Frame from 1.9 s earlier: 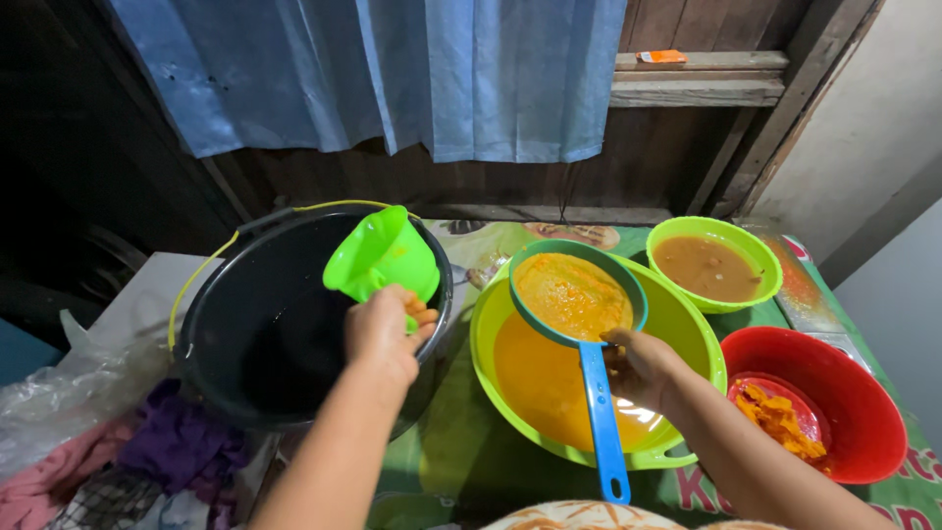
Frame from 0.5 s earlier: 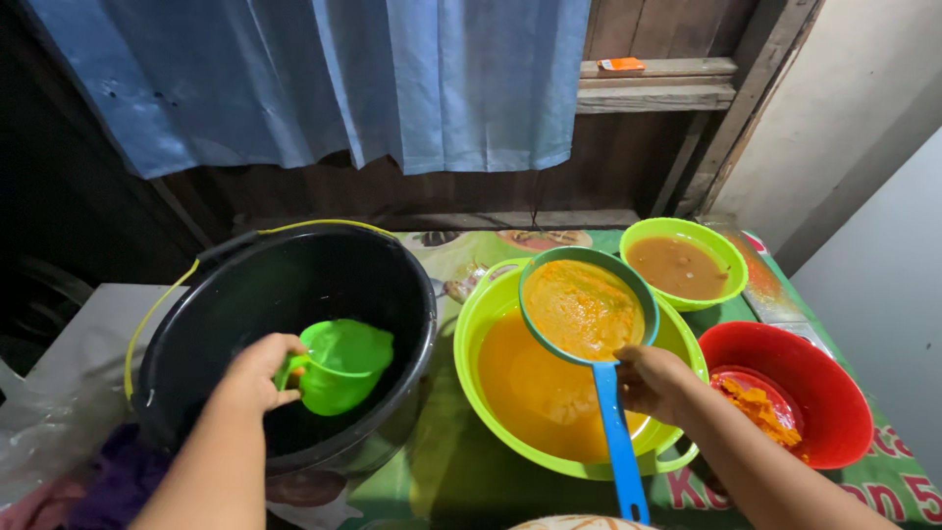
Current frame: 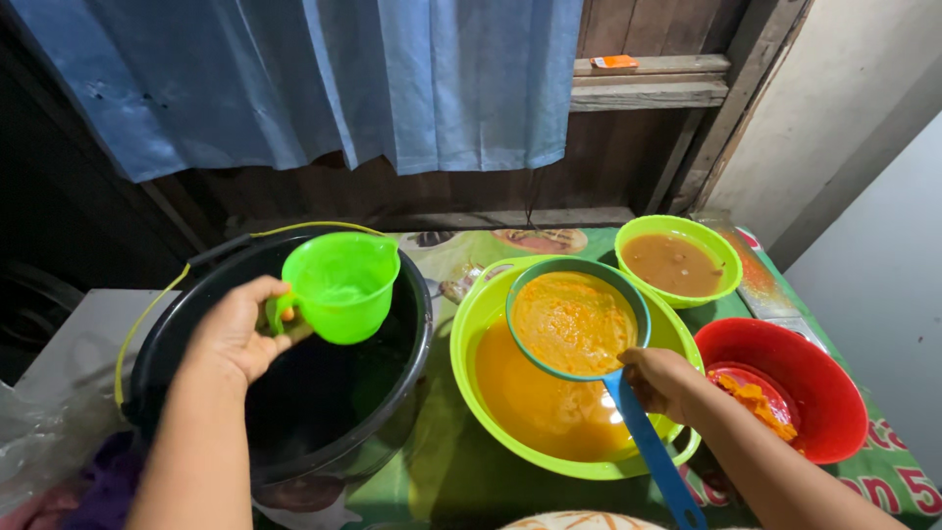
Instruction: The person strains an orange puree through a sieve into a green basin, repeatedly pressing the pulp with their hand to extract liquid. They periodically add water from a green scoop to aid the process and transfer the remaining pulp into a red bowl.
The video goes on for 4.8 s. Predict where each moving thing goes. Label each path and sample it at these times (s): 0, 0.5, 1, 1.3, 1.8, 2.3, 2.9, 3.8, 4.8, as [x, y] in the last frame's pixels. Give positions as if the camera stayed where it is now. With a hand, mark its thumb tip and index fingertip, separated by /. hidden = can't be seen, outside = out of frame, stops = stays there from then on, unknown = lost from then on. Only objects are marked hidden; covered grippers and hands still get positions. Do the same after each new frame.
green plastic scoop: [340, 286] [466, 246] [632, 284] [691, 306] [703, 319] [707, 321] [714, 319] [721, 325] [751, 324]
teal sieve with blue handle: [577, 321] [603, 325] [593, 350] [590, 353] [588, 352] [588, 353] [582, 349] [571, 343] [582, 343]
left hand: [285, 285]/[284, 290] [410, 233]/[411, 237] [580, 268]/[580, 266] [641, 282]/[640, 283] [668, 293]/[664, 296] [678, 294]/[669, 303] [694, 296]/[674, 311] [715, 310]/[686, 301] [750, 335]/[731, 321]
right hand: [623, 356]/[626, 374] [648, 360]/[649, 377] [638, 372]/[637, 394] [632, 369]/[627, 384] [632, 368]/[627, 381] [634, 371]/[627, 382] [628, 373]/[625, 388] [624, 376]/[627, 398] [629, 371]/[630, 385]

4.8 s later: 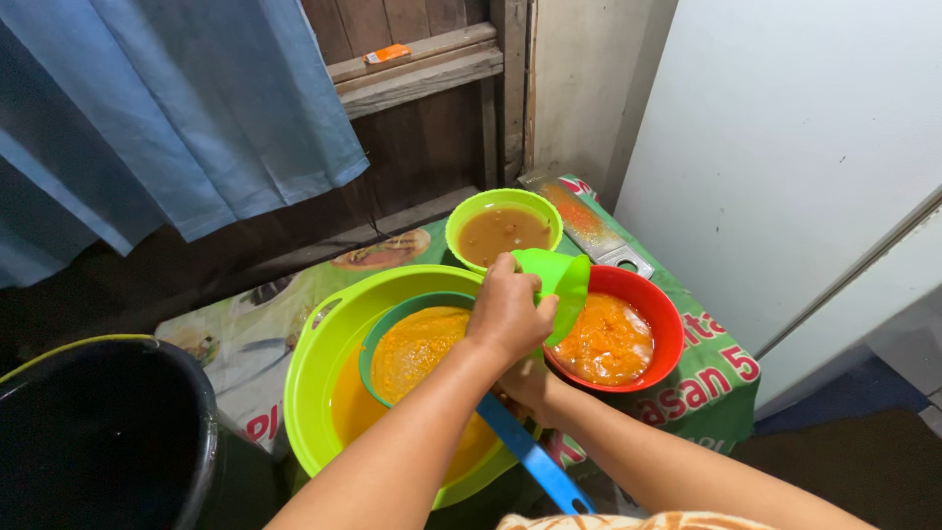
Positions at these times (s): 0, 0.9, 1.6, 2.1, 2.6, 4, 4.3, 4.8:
green plastic scoop: [553, 289] [536, 265] [194, 329] [34, 499] outside outside stops
teal sieve with blue handle: [427, 353] [418, 353] [379, 335] [367, 319] [355, 319] [344, 332] [380, 329] [420, 341]
left hand: [554, 300]/[538, 290] [531, 280]/[508, 277] [153, 377]/[181, 386] outside [73, 517]/[105, 506] [375, 429]/[367, 439] [387, 431]/[389, 422] [400, 442]/[404, 439]
right hand: [479, 364]/[483, 377] [476, 368]/[484, 376] [434, 340]/[445, 357] [422, 327]/[419, 346] [409, 333]/[406, 358] [402, 354]/[399, 372] [419, 355]/[406, 384] [553, 328]/[545, 339]

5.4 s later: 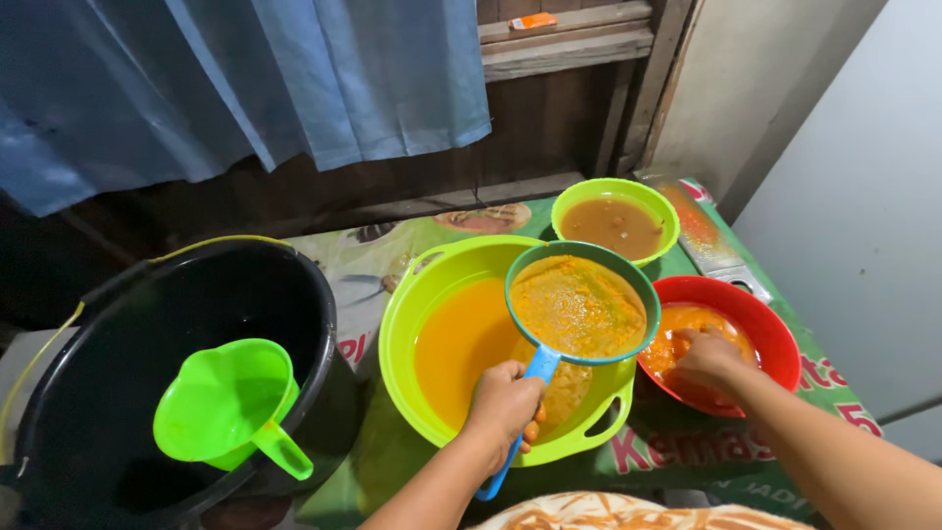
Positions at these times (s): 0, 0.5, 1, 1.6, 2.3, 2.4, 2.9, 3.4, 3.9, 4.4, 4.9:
teal sieve with blue handle: [581, 305] [593, 300] [591, 302] [585, 300] [585, 304] [586, 305] [584, 304] [584, 303] [579, 305] [538, 310] [515, 309]
left hand: [536, 392]/[541, 391] [542, 386]/[545, 390] [539, 387]/[542, 391] [536, 386]/[539, 388] [539, 393]/[542, 394] [539, 393]/[542, 395] [537, 393]/[540, 394] [536, 391]/[537, 394] [533, 393]/[536, 396] [515, 399]/[514, 401] [505, 397]/[505, 401]
right hand: [675, 374]/[678, 333] [678, 343]/[686, 331] [679, 376]/[667, 356] [661, 374]/[661, 331] [663, 348]/[656, 317] [662, 364]/[659, 328] [685, 370]/[678, 352] [672, 376]/[670, 332] [692, 342]/[690, 331] [688, 330]/[688, 326] [692, 345]/[675, 334]

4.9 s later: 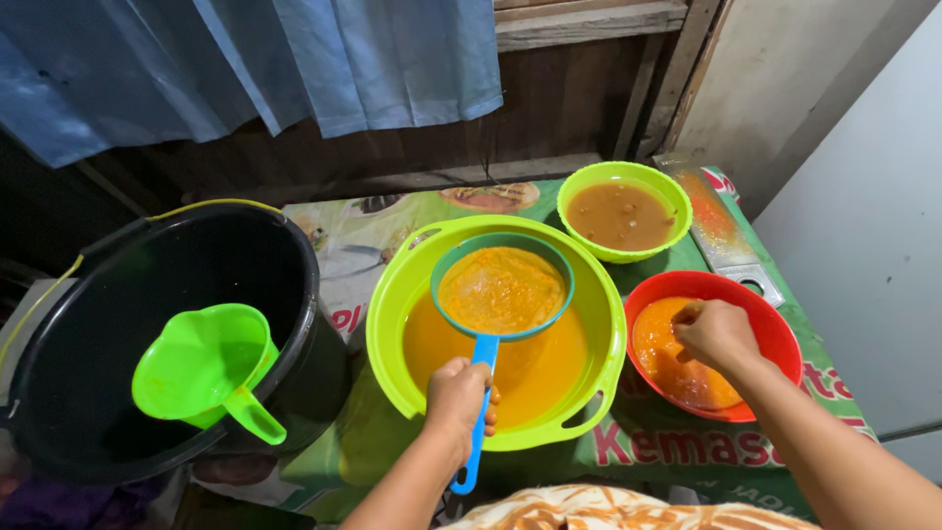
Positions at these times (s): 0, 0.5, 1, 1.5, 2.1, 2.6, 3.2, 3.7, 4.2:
teal sieve with blue handle: [502, 289] [597, 220] [606, 211] [633, 200] [526, 208] [448, 228] [423, 256] [422, 261] [415, 249]
left hand: [486, 376]/[485, 381] [579, 325]/[590, 309] [590, 269]/[593, 269] [519, 308]/[524, 316] [512, 327]/[517, 332] [451, 337]/[456, 341] [423, 338]/[430, 343] [400, 349]/[397, 348] [407, 359]/[402, 358]
right hand: [690, 336]/[674, 323] [623, 295]/[604, 310] [596, 262]/[594, 256] [641, 260]/[633, 246] [559, 292]/[551, 273] [508, 297]/[500, 280] [474, 324]/[471, 307] [432, 345]/[429, 330] [412, 334]/[413, 319]

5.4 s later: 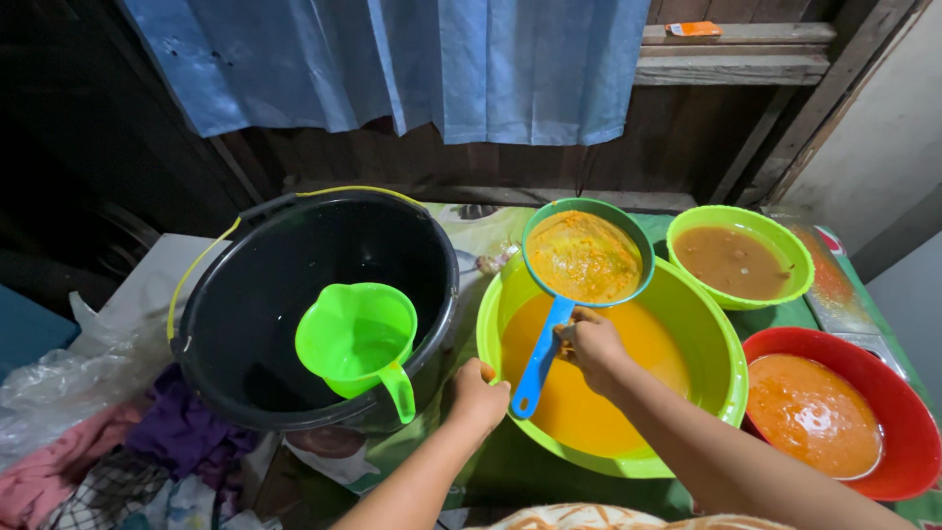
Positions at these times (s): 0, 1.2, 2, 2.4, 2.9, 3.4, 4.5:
green plastic scoop: [356, 339] [356, 339] [356, 339] [356, 339] [356, 339] [356, 339] [342, 280]
teal sieve with blue handle: [586, 256] [521, 257] [513, 262] [518, 265] [505, 263] [505, 263] [587, 290]
left hand: [507, 386]/[491, 376] [496, 371]/[482, 377] [494, 379]/[476, 372] [495, 372]/[466, 362] [433, 377]/[410, 401] [354, 336]/[322, 373] [340, 303]/[297, 261]
right hand: [559, 330]/[555, 317] [505, 340]/[503, 325] [500, 340]/[496, 340] [511, 341]/[507, 342] [434, 306]/[434, 294] [420, 324]/[425, 297] [568, 363]/[584, 336]

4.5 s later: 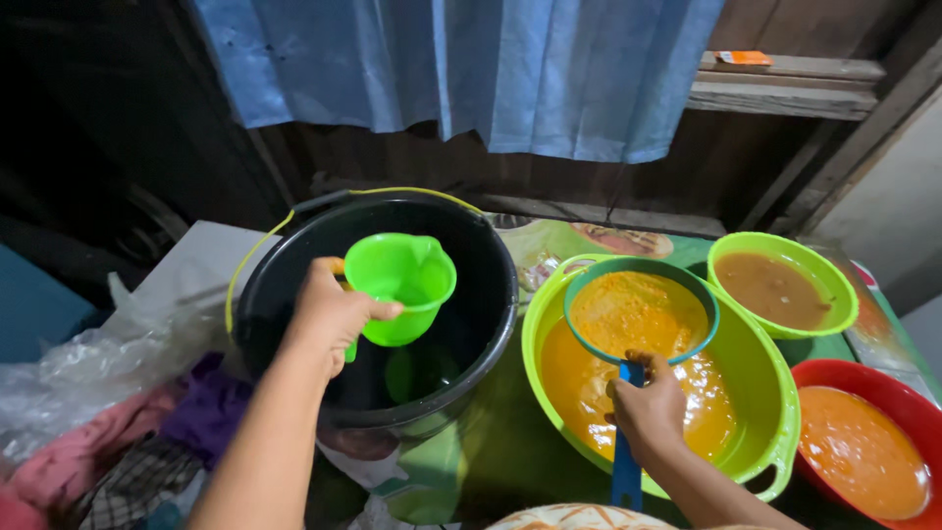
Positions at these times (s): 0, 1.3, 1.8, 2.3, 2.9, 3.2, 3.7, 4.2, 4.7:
green plastic scoop: [399, 287] [434, 264] [712, 272] [893, 386] outside [879, 319] [806, 301] [752, 306] [750, 300]
teal sieve with blue handle: [640, 314] [680, 315] [689, 353] [697, 352] [724, 357] [726, 349] [689, 309] [684, 322] [699, 340]
left hand: [397, 310]/[353, 264] [387, 263]/[387, 234] [646, 256]/[656, 220] [867, 358]/[891, 328] [908, 402]/outside [831, 325]/[809, 281] [764, 351]/[734, 289] [739, 408]/[690, 365] [720, 452]/[724, 429]
right hand: [615, 386]/[631, 359] [680, 390]/[688, 364] [698, 430]/[701, 401] [717, 444]/[713, 419] [733, 438]/[736, 434] [758, 424]/[737, 418] [812, 345]/[736, 364] [750, 348]/[717, 357] [754, 339]/[702, 355]

